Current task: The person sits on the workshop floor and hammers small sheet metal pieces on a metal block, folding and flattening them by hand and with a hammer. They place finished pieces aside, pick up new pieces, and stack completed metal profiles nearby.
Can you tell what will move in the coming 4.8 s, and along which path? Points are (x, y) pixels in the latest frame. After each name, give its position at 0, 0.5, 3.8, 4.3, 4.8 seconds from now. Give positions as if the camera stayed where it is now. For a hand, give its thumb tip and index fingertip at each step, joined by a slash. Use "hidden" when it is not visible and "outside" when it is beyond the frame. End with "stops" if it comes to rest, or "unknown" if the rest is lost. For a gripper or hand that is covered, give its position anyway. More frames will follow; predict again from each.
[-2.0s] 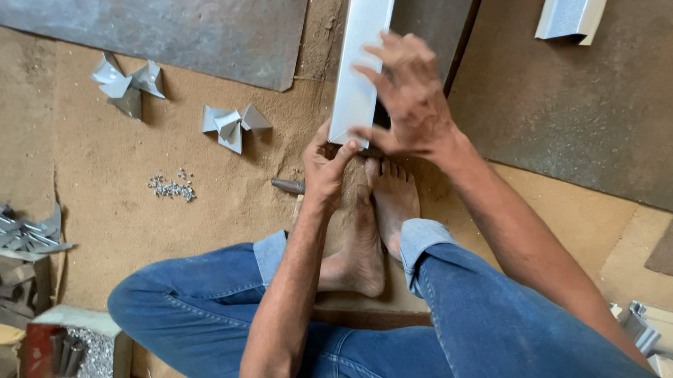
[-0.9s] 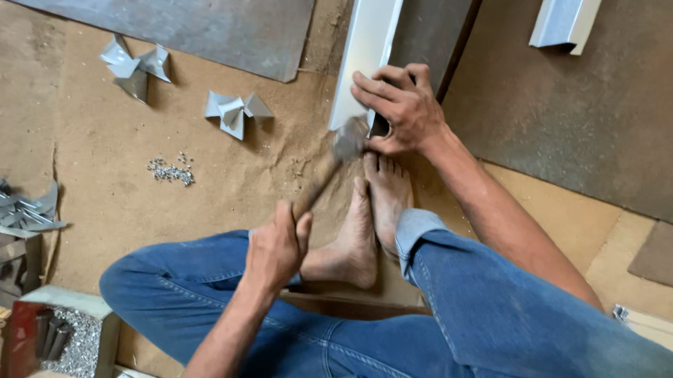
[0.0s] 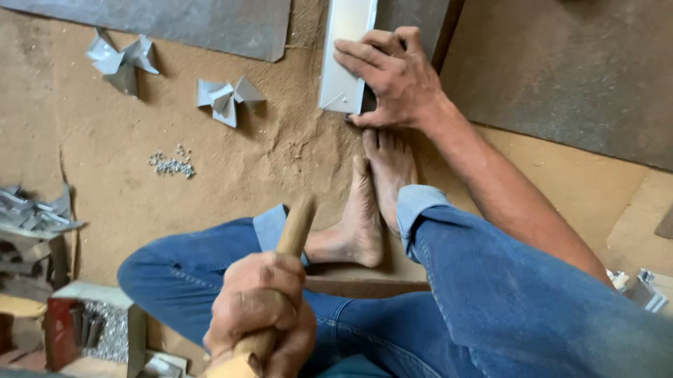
wooden-handled hammer: (263, 315) (248, 298) (324, 193) (315, 200) (298, 177)
left hand: (285, 303)/(262, 313) (289, 214)/(287, 200) (377, 170)/(381, 134) (361, 176)/(369, 151) (312, 161)/(311, 137)

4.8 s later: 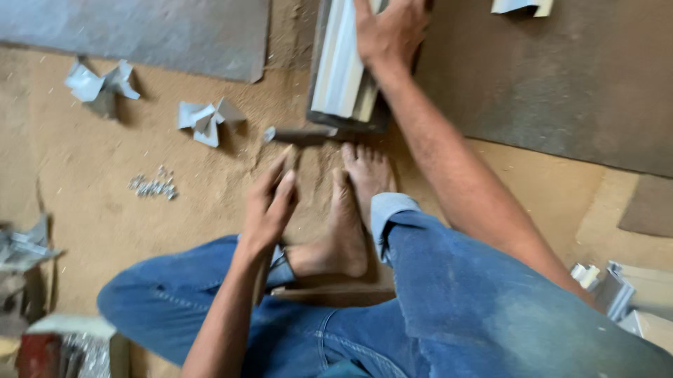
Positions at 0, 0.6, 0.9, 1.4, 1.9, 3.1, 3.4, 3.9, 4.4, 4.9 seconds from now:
wooden-handled hammer: (279, 194) (252, 219) (257, 222) (264, 227) (262, 234) (248, 233) stops
long folded sheet metal profile: hidden (538, 154) outside outside hidden hidden hidden hidden hidden hidden
long folded sheet metal profile: (523, 6) (523, 6) (523, 6) (523, 6) outside (470, 39) (470, 65) (487, 65) (487, 65) (496, 72)
small folded metal corner piece: (204, 119) (204, 119) (204, 119) (204, 119) (204, 119) (204, 119) (185, 111) (335, 137) (346, 164) (290, 128)
left hand: (293, 178)/(291, 155) (243, 204)/(249, 206) (257, 204)/(260, 204) (242, 220)/(245, 216) (256, 247)/(253, 235) (217, 159)/(188, 138) (198, 122)/(174, 100) (333, 167)/(314, 122) (356, 177)/(350, 140) (309, 145)/(287, 106)

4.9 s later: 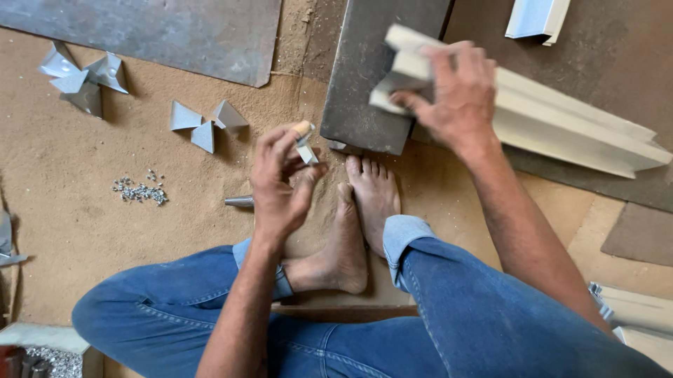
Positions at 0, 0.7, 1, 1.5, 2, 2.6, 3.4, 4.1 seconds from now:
wooden-handled hammer: (242, 203) (242, 203) (242, 203) (242, 203) (242, 203) (239, 135) (239, 131) (229, 144)
long folded sheet metal profile: (526, 108) (461, 107) (466, 106) (470, 109) (484, 106) (476, 107) (479, 103) (478, 101)
small folded metal corner piece: (305, 148) (300, 97) (302, 98) (302, 94) hidden hidden hidden hidden
left hand: (322, 165)/(304, 124) (301, 115)/(292, 75) (300, 114)/(295, 77) (303, 114)/(299, 77) (293, 178)/(268, 152) (253, 143)/(246, 140) (259, 145)/(243, 144) (241, 129)/(246, 142)
right hand: (385, 104)/(421, 49) (325, 123)/(344, 79) (324, 124)/(344, 80) (323, 122)/(340, 76) (288, 112)/(294, 67) (283, 94)/(287, 48) (292, 97)/(304, 59) (290, 95)/(297, 61)

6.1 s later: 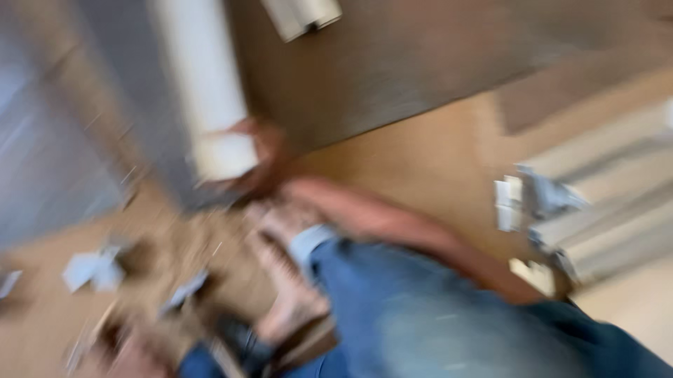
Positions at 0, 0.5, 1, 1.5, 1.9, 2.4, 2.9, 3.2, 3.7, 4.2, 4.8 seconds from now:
wooden-handled hammer: (205, 336) (205, 336) (211, 349) (235, 261) (228, 258) outside (211, 261) (195, 346) (111, 311) stops
long folded sheet metal profile: (205, 84) (244, 122) (236, 138) (240, 146) (237, 143) (233, 142) (229, 134) (211, 151) (187, 152) stops
left hand: (145, 320)/(127, 313) (248, 186)/(236, 180) (223, 336)/(203, 331) (251, 283)/(234, 292) (250, 280)/(233, 289) (267, 323)/(249, 286) (253, 284)/(237, 285) (257, 344)/(261, 350) (73, 329)/(53, 326) (205, 238)/(182, 232) (224, 182)/(175, 175)
right hand: (217, 183)/(213, 125) (263, 188)/(264, 143) (241, 203)/(242, 159) (240, 192)/(241, 160) (246, 203)/(242, 162) (249, 201)/(230, 156) (254, 193)/(225, 154) (257, 204)/(219, 178) (251, 185)/(239, 141) (259, 162)/(259, 123) (224, 104)/(229, 83)

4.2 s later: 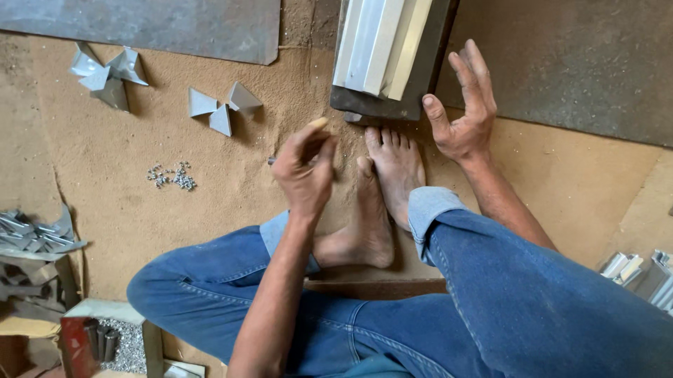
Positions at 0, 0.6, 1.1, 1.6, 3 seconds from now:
wooden-handled hammer: (273, 162) (273, 162) (273, 162) (273, 162) (302, 179)
long folded sheet metal profile: (381, 47) (385, 42) (336, 49) (349, 64) (343, 64)
small folded metal corner piece: hidden hidden (329, 97) (346, 108) hidden
left hand: (330, 142)/(318, 124) (388, 97)/(353, 62) (330, 103)/(299, 70) (338, 112)/(330, 87) (309, 199)/(291, 192)
right hand: (428, 97)/(455, 54) (450, 11)/outside outside/(375, 16) unknown

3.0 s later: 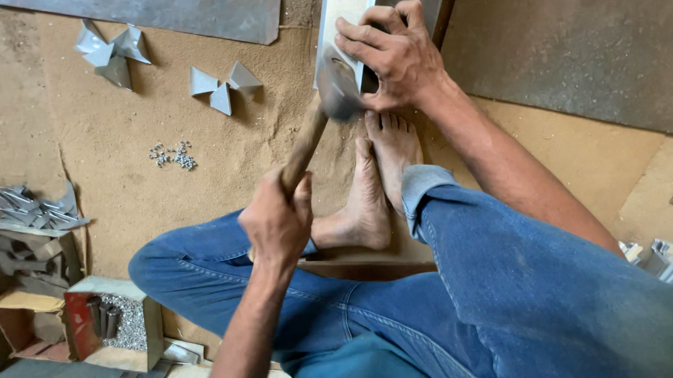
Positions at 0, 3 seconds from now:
left hand: (305, 176)/(288, 170) (293, 162)/(276, 163)

